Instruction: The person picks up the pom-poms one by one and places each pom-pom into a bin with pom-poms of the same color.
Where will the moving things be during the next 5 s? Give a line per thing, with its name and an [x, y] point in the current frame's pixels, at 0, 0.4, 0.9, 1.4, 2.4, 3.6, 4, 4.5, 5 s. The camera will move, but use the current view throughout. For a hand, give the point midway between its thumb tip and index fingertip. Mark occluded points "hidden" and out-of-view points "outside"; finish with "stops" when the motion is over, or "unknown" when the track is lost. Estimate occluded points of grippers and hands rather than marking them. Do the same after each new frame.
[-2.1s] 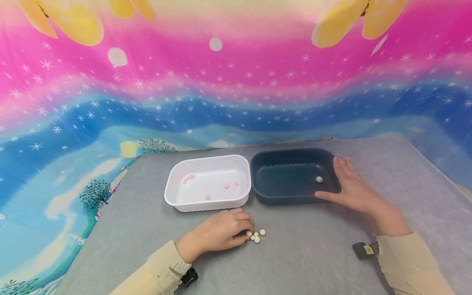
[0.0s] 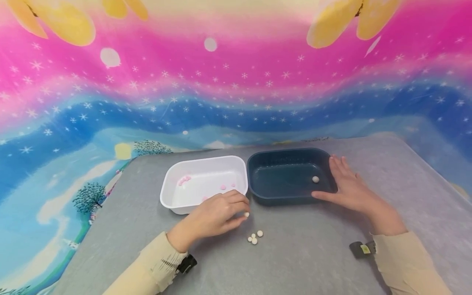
white pom-pom: [247, 215] [252, 211] [258, 208] [263, 205] [267, 194] [268, 184] [269, 192] stops
left hand: [251, 215] [256, 212] [262, 209] [267, 206] [271, 196] [273, 185] [272, 185] [266, 186] [262, 192]

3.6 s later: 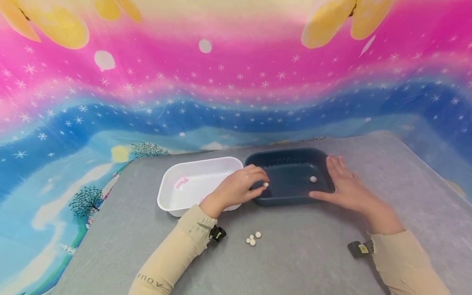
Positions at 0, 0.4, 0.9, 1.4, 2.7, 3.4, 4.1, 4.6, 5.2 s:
left hand: [270, 186] [269, 186] [263, 187] [259, 192] [261, 215] [263, 227] [264, 233] [264, 236] [264, 236]

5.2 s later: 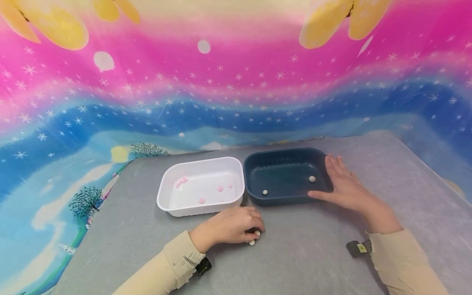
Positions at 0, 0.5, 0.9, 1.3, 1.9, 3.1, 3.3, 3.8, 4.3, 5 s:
white pom-pom: [257, 233] [258, 232] [258, 231] [259, 230] [258, 223] [260, 211] [260, 210] [261, 203] [261, 196] [257, 184]
left hand: [263, 236] [263, 236] [263, 234] [265, 233] [262, 226] [265, 213] [265, 212] [267, 206] [266, 197] [262, 187]

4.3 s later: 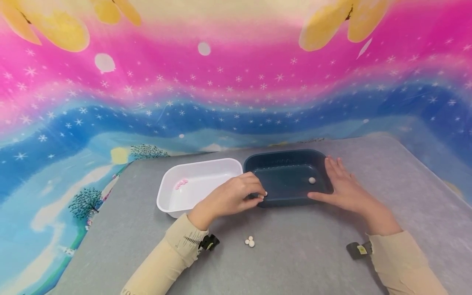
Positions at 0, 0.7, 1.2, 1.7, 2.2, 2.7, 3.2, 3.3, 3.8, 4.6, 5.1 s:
white pom-pom: [261, 197] [257, 185] [256, 179] [255, 174] [255, 192] stops
left hand: [265, 199] [262, 188] [261, 180] [259, 176] [258, 174] [256, 175] [253, 177] [252, 178] [252, 181] [251, 188] [252, 193]

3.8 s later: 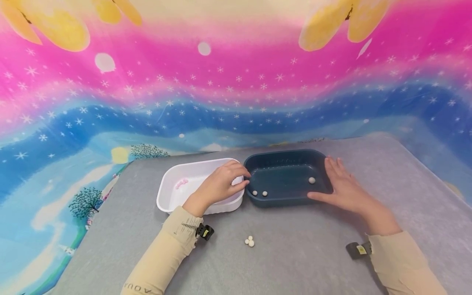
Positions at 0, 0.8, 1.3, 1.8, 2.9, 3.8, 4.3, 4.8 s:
left hand: [252, 181] [251, 188] [252, 193] [252, 198] [249, 210] [252, 224] [256, 235] [257, 239]

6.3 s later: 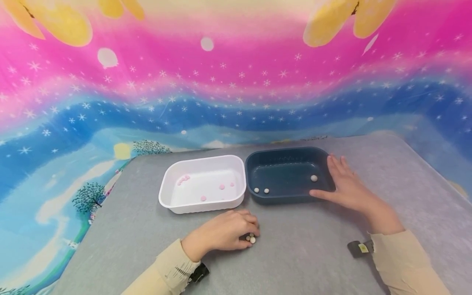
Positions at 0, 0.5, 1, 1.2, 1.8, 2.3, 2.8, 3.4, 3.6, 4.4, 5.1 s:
white pom-pom: [253, 240] [254, 241] [255, 239] [256, 238] [255, 233] [253, 232] [251, 228] [254, 222] [255, 220] [259, 213] [261, 207]
left hand: [257, 243] [257, 243] [257, 242] [258, 241] [258, 236] [256, 235] [254, 230] [257, 226] [258, 224] [262, 217] [264, 210]

